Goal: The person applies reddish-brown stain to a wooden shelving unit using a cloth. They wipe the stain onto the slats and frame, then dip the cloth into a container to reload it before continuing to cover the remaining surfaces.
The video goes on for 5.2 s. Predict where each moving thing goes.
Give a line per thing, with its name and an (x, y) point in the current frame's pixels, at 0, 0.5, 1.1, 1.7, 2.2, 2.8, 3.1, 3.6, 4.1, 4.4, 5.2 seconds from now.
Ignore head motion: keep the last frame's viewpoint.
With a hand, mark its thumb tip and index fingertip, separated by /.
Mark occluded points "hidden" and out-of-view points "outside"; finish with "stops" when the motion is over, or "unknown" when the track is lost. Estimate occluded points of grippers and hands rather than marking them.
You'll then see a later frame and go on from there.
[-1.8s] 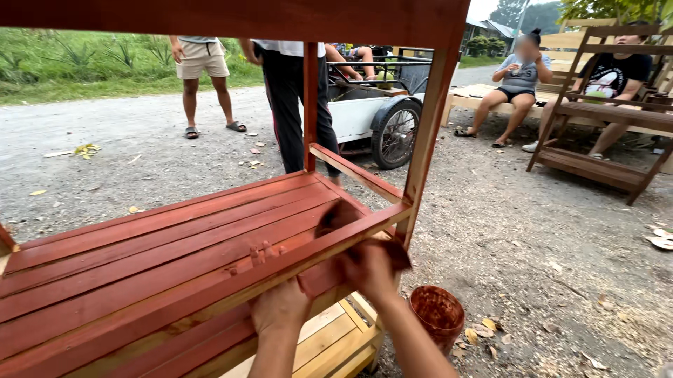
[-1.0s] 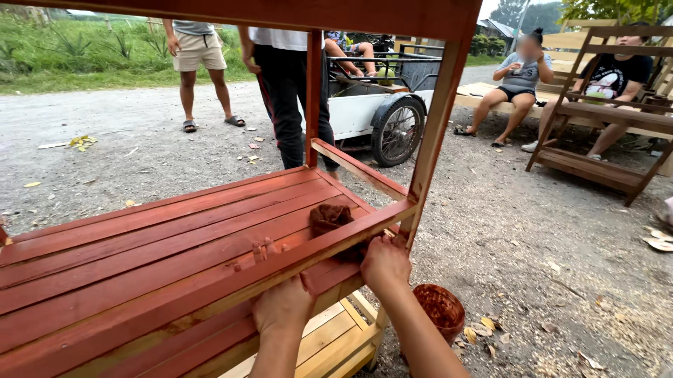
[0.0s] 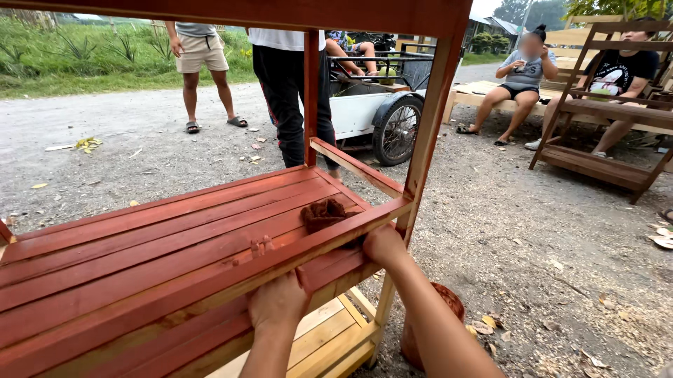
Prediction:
dark reddish-brown stained cloth: (332, 219) (327, 219) (329, 224) (327, 219) (327, 218) (348, 244) (346, 243) (359, 240) (355, 241) (361, 240) (366, 249)
left hand: (296, 265)/(280, 249) (293, 268)/(277, 247) (295, 270)/(279, 245) (290, 267)/(272, 238) (289, 265)/(273, 241) (292, 264)/(276, 241) stops
right hand: (369, 237)/(366, 236) (363, 232)/(359, 229) (362, 245)/(362, 246) (369, 235)/(368, 231) (374, 234)/(368, 222) (387, 276)/(377, 246) (387, 265)/(375, 237) (402, 256)/(394, 233) (398, 251)/(382, 232) (411, 243)/(392, 229) (393, 285)/(403, 262)

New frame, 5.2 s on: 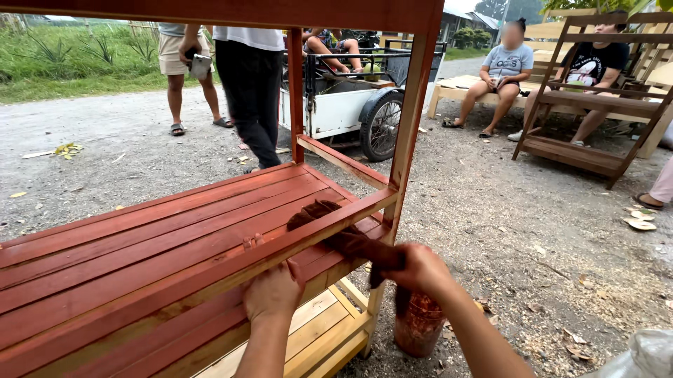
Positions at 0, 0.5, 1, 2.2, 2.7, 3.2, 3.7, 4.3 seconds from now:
dark reddish-brown stained cloth: (355, 244) (340, 246) (284, 280) (162, 358) outside outside outside (195, 358)
left hand: (287, 260)/(269, 243) (290, 266)/(275, 238) (261, 292)/(248, 265) (111, 374)/(122, 354) outside outside outside outside
right hand: (383, 277)/(392, 255) (330, 236)/(331, 232) (278, 276)/(269, 259) (155, 372)/(181, 313) outside outside outside outside

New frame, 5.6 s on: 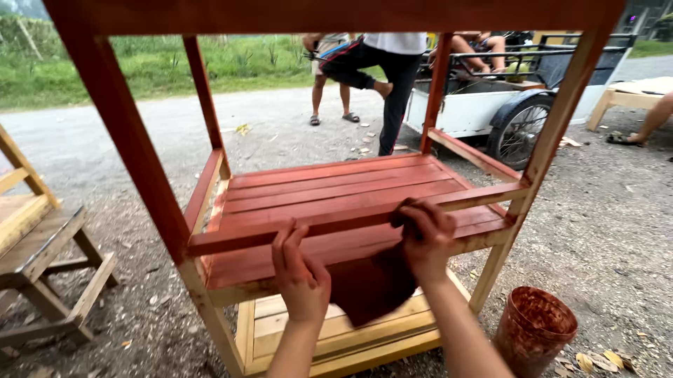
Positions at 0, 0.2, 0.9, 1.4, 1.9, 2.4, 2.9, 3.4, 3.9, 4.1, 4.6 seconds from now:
dark reddish-brown stained cloth: (379, 275) (397, 277) (470, 229) (396, 271) (511, 246) (447, 276) (507, 246) (389, 266) (511, 231) (485, 238) (334, 257)
left hand: (300, 257)/(302, 230) (305, 276)/(304, 253) (369, 250)/(361, 229) (357, 255)/(350, 235) (355, 254)/(347, 238) (353, 255)/(345, 241) (359, 251)/(351, 223) (361, 244)/(350, 224) (373, 240)/(362, 216) (379, 242)/(374, 222) (322, 287)/(320, 270)
right hand: (403, 223)/(397, 212) (339, 248)/(331, 236) (465, 222)/(471, 208) (430, 239)/(426, 223) (523, 213)/(530, 200) (474, 223)/(482, 208) (517, 207)/(521, 196) (407, 233)/(410, 220) (534, 197)/(541, 190) (496, 200)/(504, 192) (339, 216)/(340, 203)

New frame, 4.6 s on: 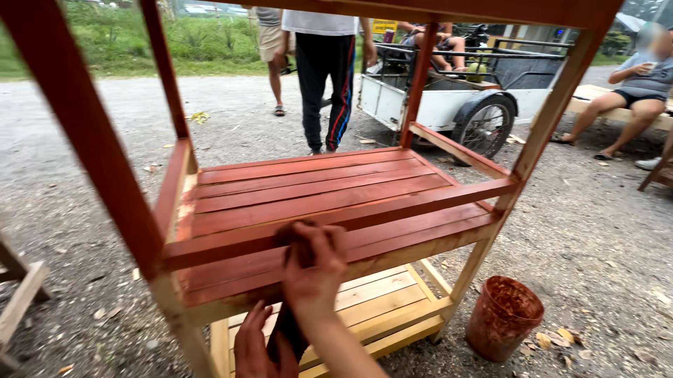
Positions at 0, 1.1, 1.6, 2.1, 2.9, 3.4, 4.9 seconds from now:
dark reddish-brown stained cloth: (289, 299) (201, 376) (199, 359) (200, 367) outside (188, 370) (223, 346)
left hand: (275, 330)/(273, 307) (190, 374)/(184, 369) (197, 369)/(196, 366) (201, 376)/outside outside (177, 371)/(179, 369) (207, 337)/(187, 329)
right hand: (295, 241)/(296, 225) (185, 337)/(177, 321) (197, 312)/(189, 301) (207, 346)/(200, 331) (196, 354)/(185, 350) (189, 325)/(187, 318) (199, 296)/(212, 269)

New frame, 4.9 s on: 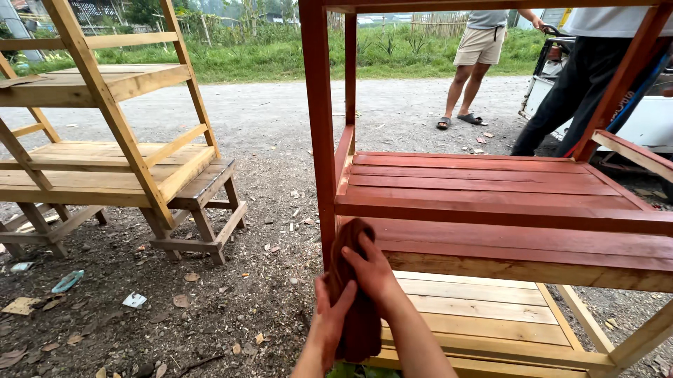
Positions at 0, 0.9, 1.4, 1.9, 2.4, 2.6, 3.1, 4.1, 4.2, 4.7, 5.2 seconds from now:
dark reddish-brown stained cloth: (355, 294) (350, 305) (372, 320) (354, 301) (361, 300) (393, 296) (588, 293) (488, 313) (425, 302) (422, 293) (409, 292)
left hand: (348, 279)/(332, 272) (337, 291)/(333, 267) (368, 309)/(368, 288) (362, 307)/(358, 287) (367, 310)/(364, 297) (406, 316)/(400, 303) (444, 337)/(437, 316) (327, 277)/(319, 273) (328, 275)/(320, 271) (333, 272)/(328, 269) (334, 270)/(330, 269)
right hand: (346, 249)/(356, 234) (333, 245)/(343, 222) (358, 275)/(355, 255) (354, 274)/(346, 259) (355, 274)/(343, 253) (403, 280)/(391, 260) (563, 290)/(570, 266) (437, 294)/(437, 289) (395, 295)/(396, 280) (388, 303)/(379, 290) (368, 300)/(362, 285)

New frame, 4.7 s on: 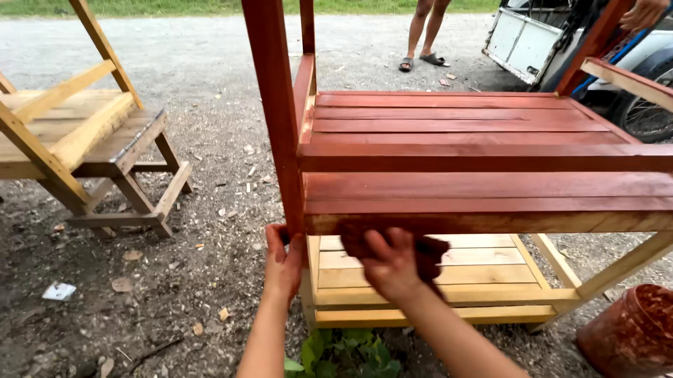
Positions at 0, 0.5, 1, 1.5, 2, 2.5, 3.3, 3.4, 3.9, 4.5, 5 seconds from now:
dark reddish-brown stained cloth: (400, 248) (387, 248) (359, 246) (344, 248) (421, 254) (442, 255) (380, 262) (434, 266) (425, 258) (508, 250) (597, 235)
left hand: (299, 233)/(292, 231) (300, 232)/(295, 230) (301, 231)/(296, 229) (297, 238)/(289, 222) (301, 236)/(295, 232) (282, 240)/(277, 236) (347, 239)/(335, 228) (370, 234)/(363, 216) (414, 239)/(406, 188) (403, 236)/(401, 187) (415, 240)/(406, 185)
right hand: (364, 262)/(353, 249) (341, 262)/(334, 246) (330, 249)/(321, 242) (312, 256)/(303, 243) (377, 250)/(372, 241) (449, 250)/(448, 234) (390, 253)/(389, 246) (433, 254)/(430, 243) (424, 253)/(429, 239) (467, 238)/(469, 233) (573, 235)/(579, 220)

